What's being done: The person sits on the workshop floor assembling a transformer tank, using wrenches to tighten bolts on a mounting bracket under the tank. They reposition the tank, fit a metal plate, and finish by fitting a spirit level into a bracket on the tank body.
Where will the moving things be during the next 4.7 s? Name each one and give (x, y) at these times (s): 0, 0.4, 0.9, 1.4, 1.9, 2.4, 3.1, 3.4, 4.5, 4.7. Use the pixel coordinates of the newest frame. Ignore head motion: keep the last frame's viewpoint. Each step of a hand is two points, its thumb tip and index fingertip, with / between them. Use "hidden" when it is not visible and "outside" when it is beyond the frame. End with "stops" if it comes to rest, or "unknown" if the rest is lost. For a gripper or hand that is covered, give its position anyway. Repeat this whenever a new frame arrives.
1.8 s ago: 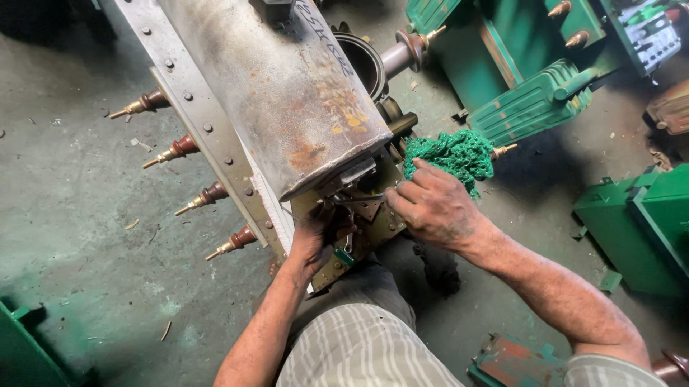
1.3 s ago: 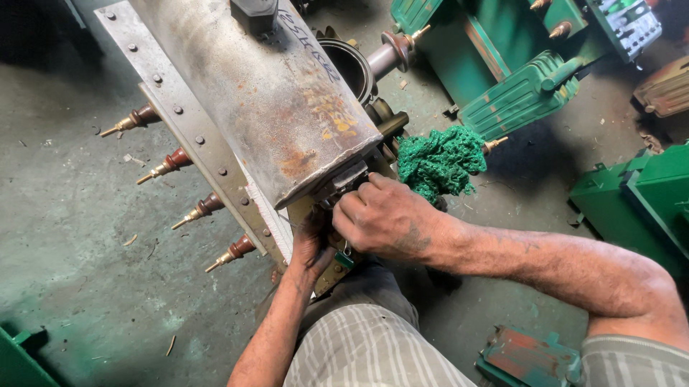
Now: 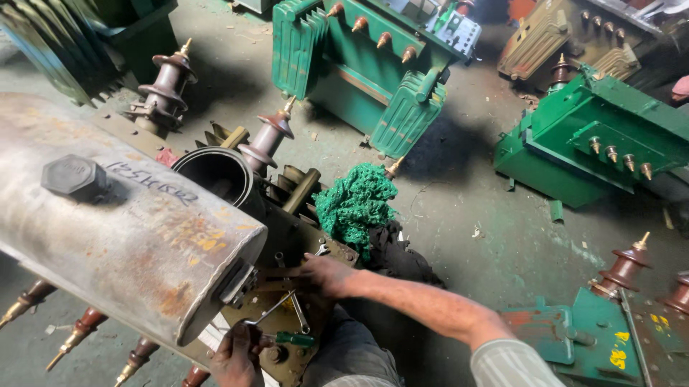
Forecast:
long silver offset ring spanner: (270, 310) (275, 296) (271, 298) (275, 292) (278, 287) (294, 284) (315, 279) (303, 258) (295, 244) (270, 300)
left hand: (242, 322)/(250, 317) (245, 309)/(255, 295) (245, 301)/(256, 283) (251, 303)/(268, 287) (246, 304)/(261, 297) (256, 303)/(254, 302) (273, 305)/(284, 297) (268, 289)/(279, 277) (276, 286)/(280, 277) (265, 326)/(265, 318)
right hand: (301, 294)/(292, 287) (299, 294)/(300, 280) (287, 315)/(270, 306) (254, 358)/(244, 343) (277, 293)/(276, 278) (264, 294)/(245, 280) (344, 268)/(328, 263) (305, 265)/(313, 245) (300, 229)/(304, 214) (273, 296)/(269, 297)

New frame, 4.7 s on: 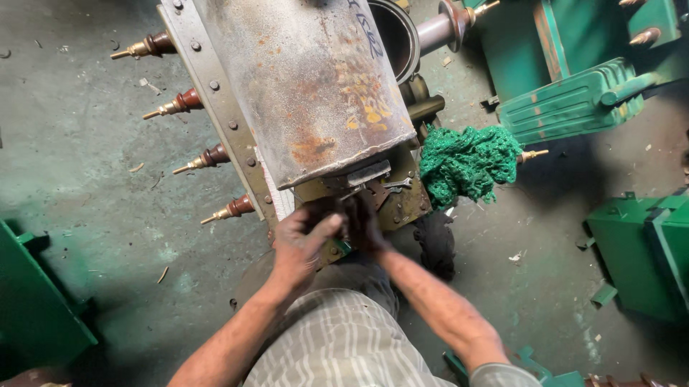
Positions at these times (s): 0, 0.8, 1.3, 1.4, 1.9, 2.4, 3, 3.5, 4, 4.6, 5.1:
long silver offset ring spanner: (344, 197) (329, 214) (441, 172) (443, 163) (307, 202) (363, 217) (435, 177) (461, 211) (454, 205) (457, 178) (460, 198)
left hand: (337, 220)/(338, 212) (362, 189)/(380, 180) (358, 197)/(366, 184) (360, 197)/(366, 183) (271, 207)/(272, 196) (343, 214)/(358, 217) (363, 182)/(381, 174) (368, 200)/(393, 203) (357, 193)/(383, 184) (356, 192)/(381, 187) (353, 197)/(375, 194)
right hand: (344, 193)/(337, 189) (266, 284)/(277, 238) (495, 149)/(517, 132) (491, 139)/(511, 129) (296, 219)/(294, 211) (341, 264)/(348, 253) (486, 205)/(489, 182) (529, 250)/(533, 218) (545, 260)/(541, 217) (489, 190)/(523, 172) (514, 193)/(537, 181)

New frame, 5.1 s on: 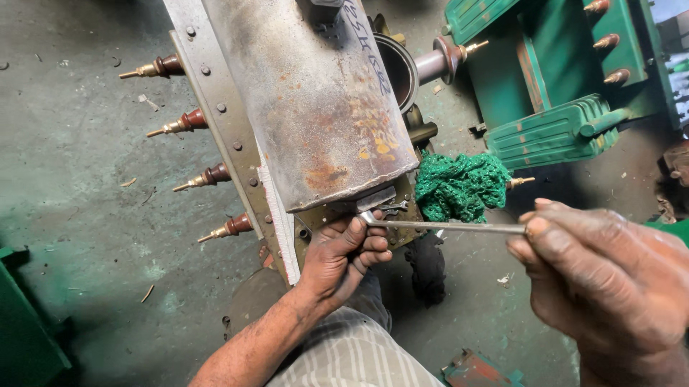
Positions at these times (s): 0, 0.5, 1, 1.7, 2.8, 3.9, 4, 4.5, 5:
long silver offset ring spanner: (461, 226) (333, 220) (335, 248) (314, 231) (303, 226) (355, 242) (325, 245) (481, 234) (474, 217)
left hand: (356, 221)/(377, 218) (310, 234)/(313, 226) (296, 227)/(310, 228) (236, 237)/(244, 229) (261, 242)/(259, 225) (370, 235)/(366, 213) (367, 230)/(362, 214) (377, 231)/(401, 227) (376, 209)/(399, 200)
right hand: (513, 224)/(535, 215) (355, 224)/(355, 212) (311, 332)/(292, 317) (286, 260)/(281, 247) (282, 238)/(273, 234) (355, 308)/(399, 288) (364, 290)/(371, 251) (589, 266)/(574, 228) (571, 256)/(549, 218)

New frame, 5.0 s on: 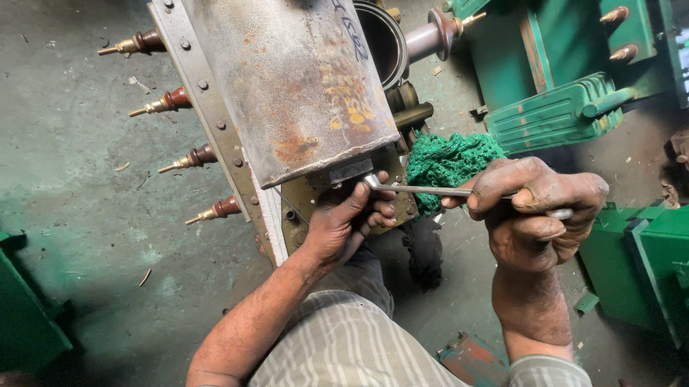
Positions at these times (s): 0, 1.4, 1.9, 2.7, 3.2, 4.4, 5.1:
long silver offset ring spanner: (456, 191) (444, 188) (447, 171) (451, 149) (315, 191) (310, 197) (295, 220)
left hand: (359, 186)/(385, 178) (374, 193)/(400, 185) (345, 199)/(358, 188) (355, 219)/(367, 214) (249, 205)/(257, 197) (286, 185)/(227, 131) (318, 224)/(319, 205)
right hand: (549, 226)/(530, 189) (487, 223)/(486, 203) (387, 182)/(387, 176) (545, 112)/(535, 112) (356, 182)/(362, 176) (242, 252)/(247, 248) (223, 355)/(231, 323)

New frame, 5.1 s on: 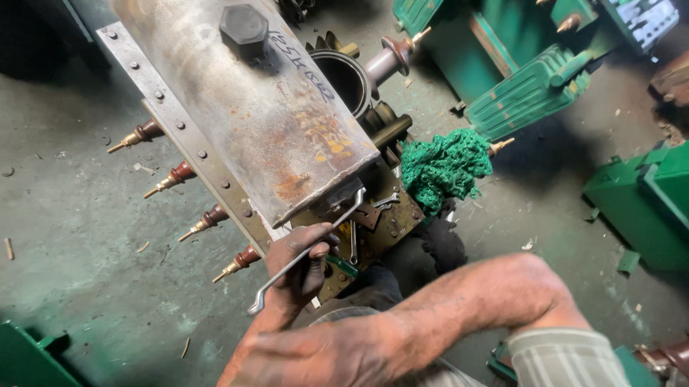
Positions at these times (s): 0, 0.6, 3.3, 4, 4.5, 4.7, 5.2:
long silver offset ring spanner: (307, 249) (417, 176) (271, 309) (266, 297) (273, 291) stops
left hand: (328, 247)/(324, 231) (329, 242)/(296, 228) unknown
right hand: (271, 385)/(272, 355) (428, 196)/(445, 159) (276, 327)/(258, 325) (279, 308)/(257, 305) (284, 303)/(265, 299) stops

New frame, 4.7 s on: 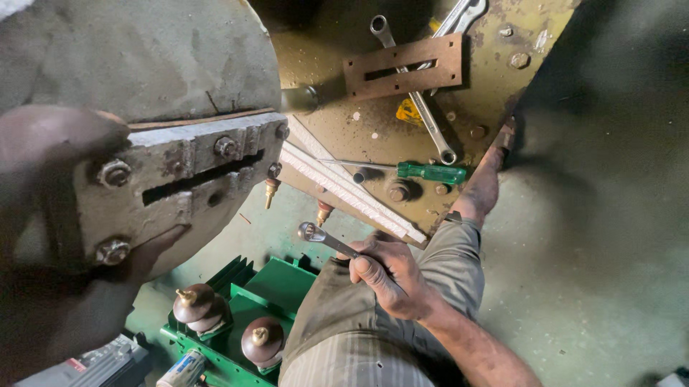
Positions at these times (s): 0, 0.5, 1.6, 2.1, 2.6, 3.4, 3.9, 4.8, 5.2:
long silver offset ring spanner: (342, 247) (343, 245) (256, 199) (227, 219) (210, 223) (271, 65) hidden hidden (256, 214)
left hand: (172, 231)/(157, 147) (167, 233)/(148, 147) (191, 224)/(112, 110) (171, 206)/(119, 123) (179, 221)/(122, 131) (181, 200)/(135, 122) (194, 189)/(157, 92) (203, 184)/(278, 105) (269, 266)/(285, 221)
right hand: (357, 263)/(342, 255) (358, 263)/(342, 254) (294, 243)/(271, 234) (261, 267)/(235, 269) (232, 275)/(200, 299) (345, 9)/outside unknown

